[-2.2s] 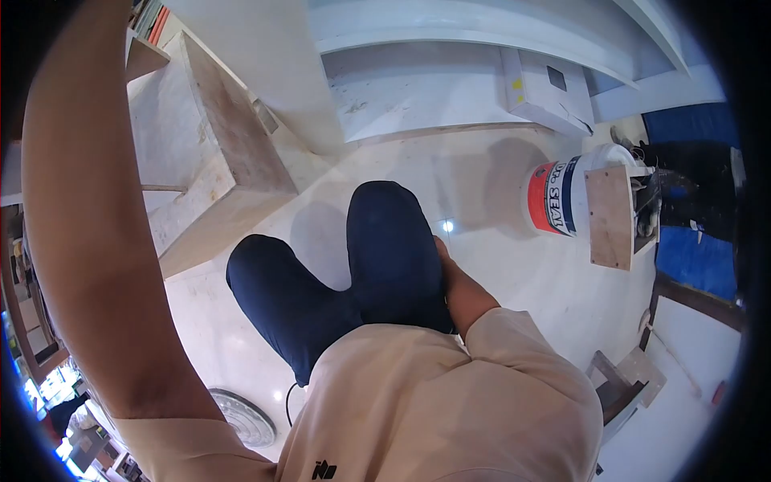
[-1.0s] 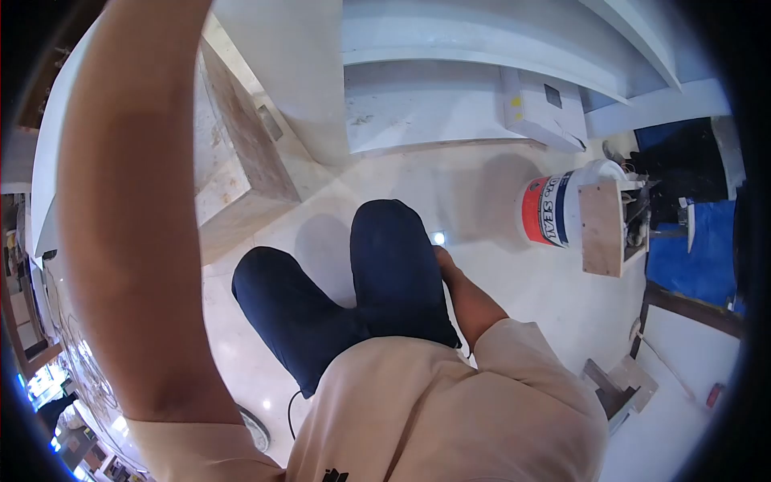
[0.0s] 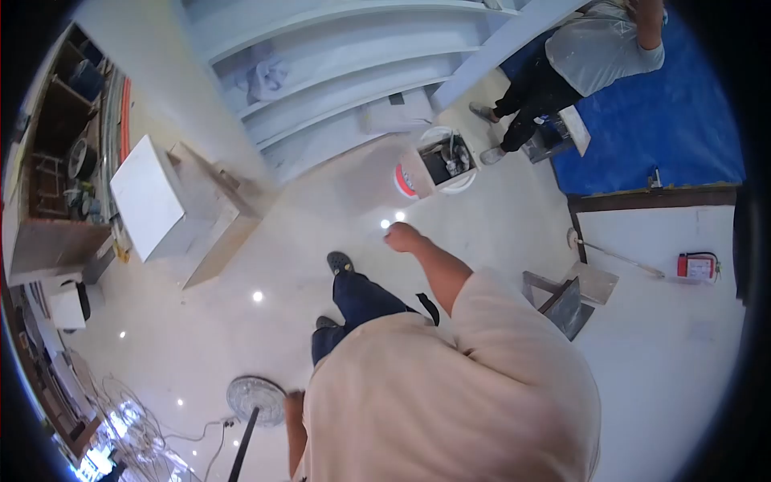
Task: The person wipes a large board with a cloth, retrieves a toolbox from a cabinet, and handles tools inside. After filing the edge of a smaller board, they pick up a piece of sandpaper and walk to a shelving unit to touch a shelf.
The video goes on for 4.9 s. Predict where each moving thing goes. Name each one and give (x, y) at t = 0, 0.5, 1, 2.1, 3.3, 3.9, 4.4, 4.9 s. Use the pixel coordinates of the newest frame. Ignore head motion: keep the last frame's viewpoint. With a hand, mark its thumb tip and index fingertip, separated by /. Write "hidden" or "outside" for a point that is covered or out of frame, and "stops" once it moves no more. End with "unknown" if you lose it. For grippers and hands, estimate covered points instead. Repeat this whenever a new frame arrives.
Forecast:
left hand: (303, 390)/(301, 391) (270, 393)/(266, 390) (278, 416)/(276, 413) (283, 387)/(277, 390) (278, 384)/(272, 385) (284, 380)/(277, 379) unknown
right hand: (385, 238)/(392, 239) (425, 329)/(428, 327) (406, 313)/(405, 310) (430, 304)/(430, 303) (406, 301)/(405, 298) (410, 290)/(407, 287) unknown

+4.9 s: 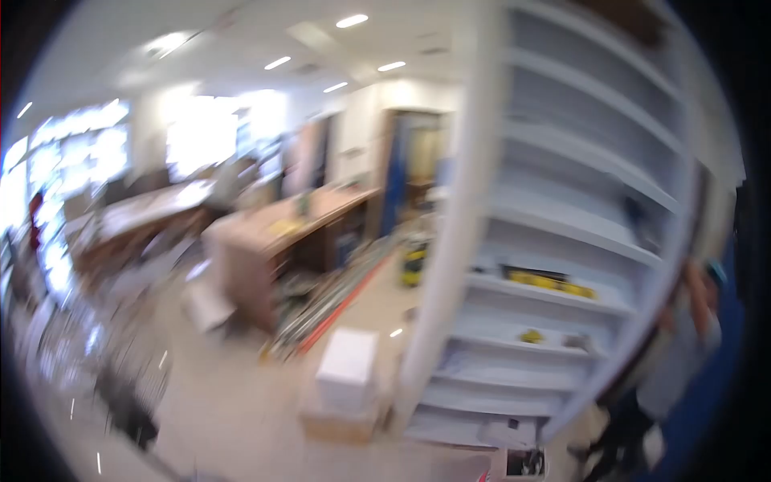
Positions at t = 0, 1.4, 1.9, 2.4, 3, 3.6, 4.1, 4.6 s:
right hand: (411, 464)/(409, 462) outside unknown

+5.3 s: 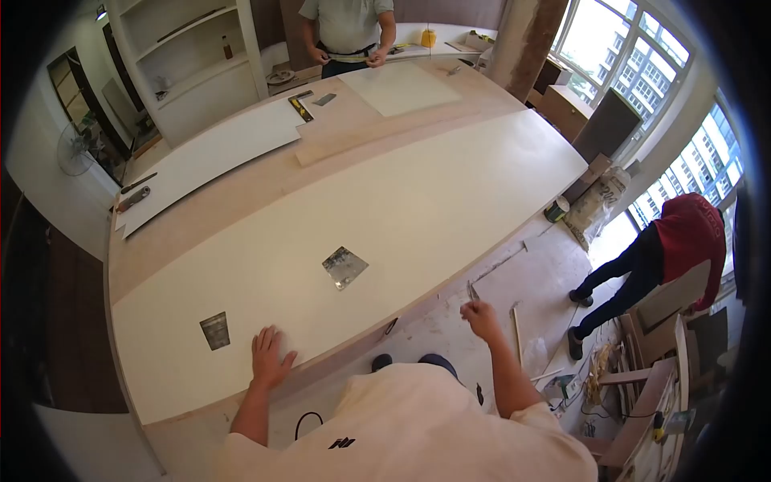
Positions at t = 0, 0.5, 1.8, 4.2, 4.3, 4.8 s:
left hand: (294, 354)/(279, 333) (319, 302)/(300, 295) (321, 296)/(300, 291) unknown
right hand: (463, 308)/(464, 311) (440, 242)/(441, 235) (451, 227)/(453, 216) unknown

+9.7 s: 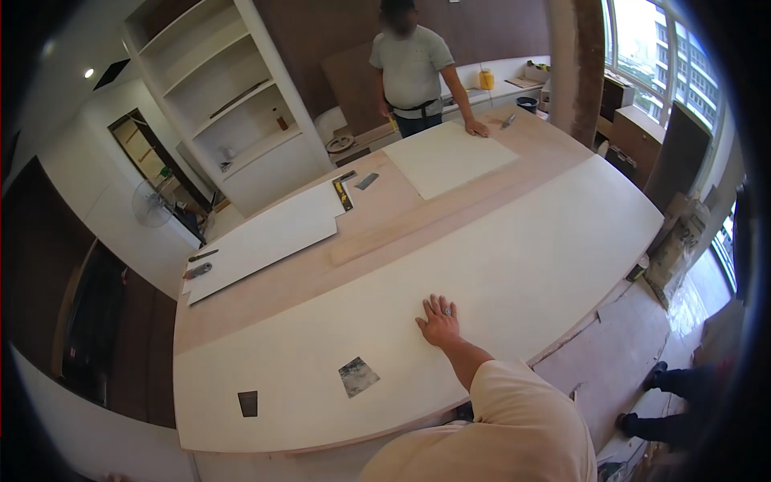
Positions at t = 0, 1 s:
left hand: (131, 464)/(120, 459) (341, 411)/(319, 404)
right hand: (422, 319)/(429, 300) (459, 312)/(473, 293)

